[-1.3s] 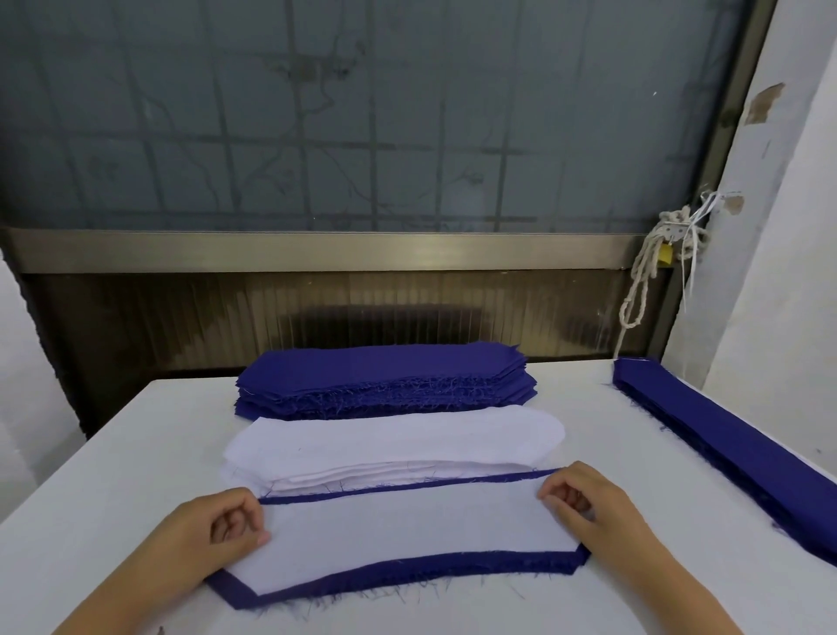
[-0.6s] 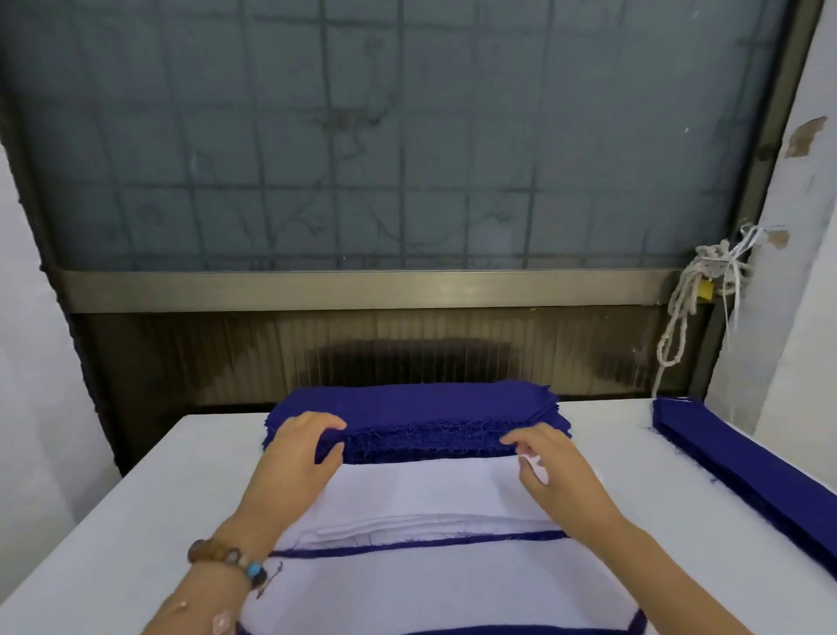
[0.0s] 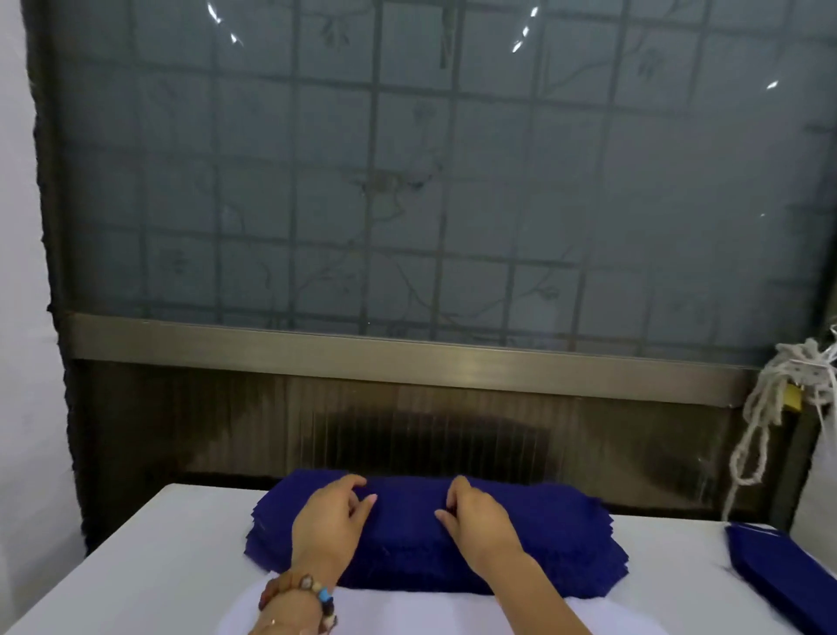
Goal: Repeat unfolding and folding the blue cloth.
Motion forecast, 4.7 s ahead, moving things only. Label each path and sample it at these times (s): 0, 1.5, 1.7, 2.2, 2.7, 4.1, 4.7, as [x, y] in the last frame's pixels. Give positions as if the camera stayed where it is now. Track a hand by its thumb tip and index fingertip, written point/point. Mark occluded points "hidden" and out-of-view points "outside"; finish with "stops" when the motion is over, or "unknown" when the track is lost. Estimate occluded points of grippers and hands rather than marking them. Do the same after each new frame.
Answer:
blue fabric panel: [429, 513] [427, 509] [425, 508] [426, 508] [421, 504] [440, 490] [458, 618]
left hand: [376, 489]/[371, 475] [383, 480]/[385, 465] [383, 484]/[388, 471] [372, 500]/[377, 498] [329, 493]/[329, 492] [279, 476]/[279, 472] [215, 581]/[223, 578]
right hand: [436, 505]/[447, 501] [447, 490]/[449, 464] [445, 490]/[440, 465] [446, 494]/[435, 467] [448, 499]/[452, 487] [598, 501]/[601, 498] outside

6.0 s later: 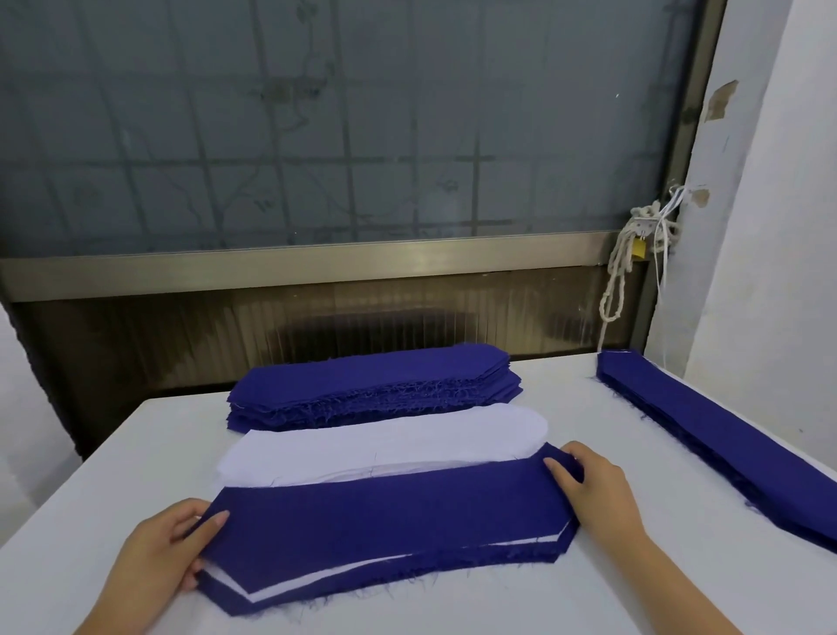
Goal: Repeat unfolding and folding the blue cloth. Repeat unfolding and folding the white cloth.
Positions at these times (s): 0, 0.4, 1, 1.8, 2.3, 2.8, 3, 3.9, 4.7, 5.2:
blue fabric panel: [392, 517] [391, 526] [389, 529] [389, 531] [390, 533] [388, 534] [387, 535] [395, 530] stops
left hand: [223, 515]/[226, 526] [203, 525]/[214, 523] [201, 535]/[216, 519] [198, 546]/[216, 528] [202, 546]/[216, 530] [233, 539]/[233, 528] [243, 553]/[241, 545] [296, 443]/[301, 443] [303, 440]/[306, 417] [284, 434]/[281, 424]
right hand: [551, 458]/[556, 473] [551, 466]/[555, 479] [556, 473]/[565, 482] [561, 468]/[561, 473] [561, 467]/[560, 472] [528, 478]/[527, 484] [519, 493]/[522, 499] [415, 427]/[410, 427] [373, 435]/[379, 409] [374, 437]/[377, 424]

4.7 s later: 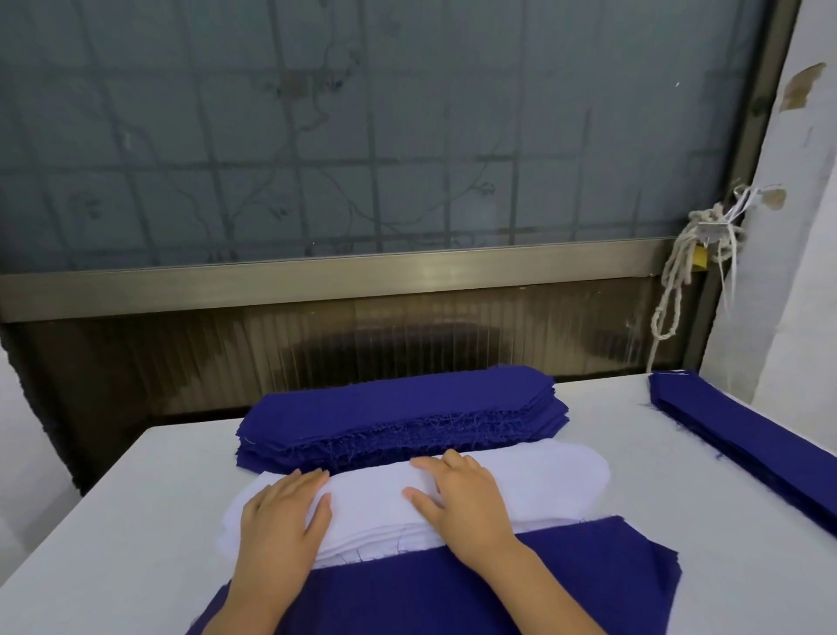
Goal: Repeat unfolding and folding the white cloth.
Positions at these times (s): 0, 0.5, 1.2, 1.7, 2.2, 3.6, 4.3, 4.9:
left hand: [323, 486]/[326, 456] [302, 478]/[298, 465] [257, 479]/[251, 483] [250, 474]/[246, 470] [275, 476]/[268, 483] [285, 473]/[290, 464] [266, 471]/[268, 476] [269, 466]/[266, 483]
right hand: [405, 480]/[410, 446] [406, 482]/[408, 465] [405, 482]/[416, 477] [406, 481]/[415, 474] [385, 509]/[406, 476] [404, 487]/[414, 439] [425, 476]/[427, 462] [554, 452]/[568, 453]

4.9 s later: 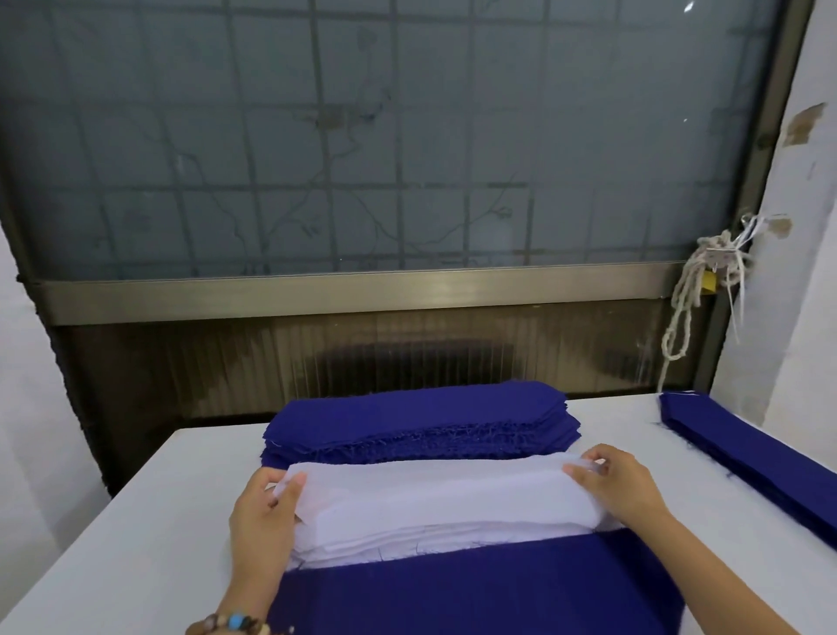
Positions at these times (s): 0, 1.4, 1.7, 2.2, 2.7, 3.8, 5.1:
white fabric panel: [435, 491] [458, 480] [453, 528] [448, 590] [456, 603] stops
left hand: [296, 468]/[293, 483] [289, 458]/[281, 457] [270, 522]/[262, 525] [254, 595]/[243, 605] [279, 589]/[264, 596] [258, 599]/[250, 611] [249, 567]/[257, 551]
right hand: [567, 466]/[581, 468] [623, 450]/[621, 456] [620, 504]/[623, 512] [621, 531]/[625, 540] [618, 538]/[634, 546] [625, 543]/[639, 555] [610, 529]/[599, 524]

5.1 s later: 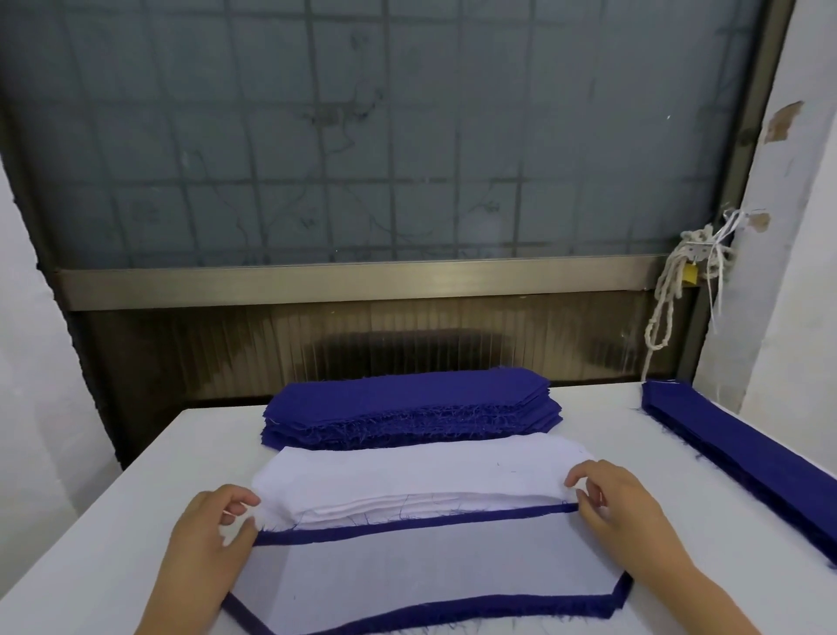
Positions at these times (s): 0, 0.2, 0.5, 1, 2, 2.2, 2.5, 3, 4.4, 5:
white fabric panel: [422, 470] [422, 470] [422, 470] [425, 470] [418, 462] [418, 462] [420, 466] [420, 466] [417, 464] [426, 501]
left hand: [248, 526]/[255, 511] [289, 487]/[293, 477] [329, 466]/[328, 473] [312, 461]/[276, 449] [283, 442]/[278, 427] [274, 435]/[275, 422] [271, 442]/[270, 435] [274, 447]/[271, 446] [276, 453]/[277, 459] [260, 497]/[261, 512]
right hand: [578, 499]/[566, 493] [539, 480]/[527, 471] [483, 458]/[478, 459] [468, 456]/[468, 436] [472, 453]/[470, 429] [473, 455]/[476, 414] [488, 457]/[489, 447] [545, 446]/[553, 432] [567, 430]/[566, 429] [600, 477]/[592, 481]

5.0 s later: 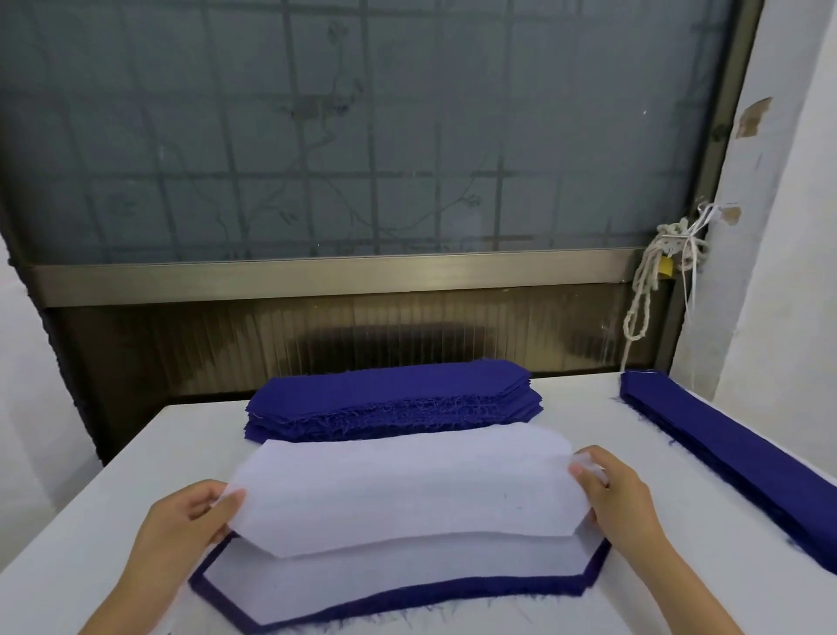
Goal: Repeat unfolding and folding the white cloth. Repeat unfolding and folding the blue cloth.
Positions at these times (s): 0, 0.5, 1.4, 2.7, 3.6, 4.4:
white fabric panel: [407, 491] [407, 542] [407, 550] [405, 549] [578, 513] [578, 513]
left hand: [242, 491]/[242, 506] [248, 542]/[237, 545] [236, 555]/[231, 546] [256, 561]/[247, 568] [308, 425]/[308, 396] [317, 392]/[299, 382]
right hand: [576, 464]/[568, 468] [561, 489]/[563, 487] [568, 499]/[578, 505] [538, 519]/[541, 526] [434, 409]/[424, 381] [389, 378]/[396, 360]

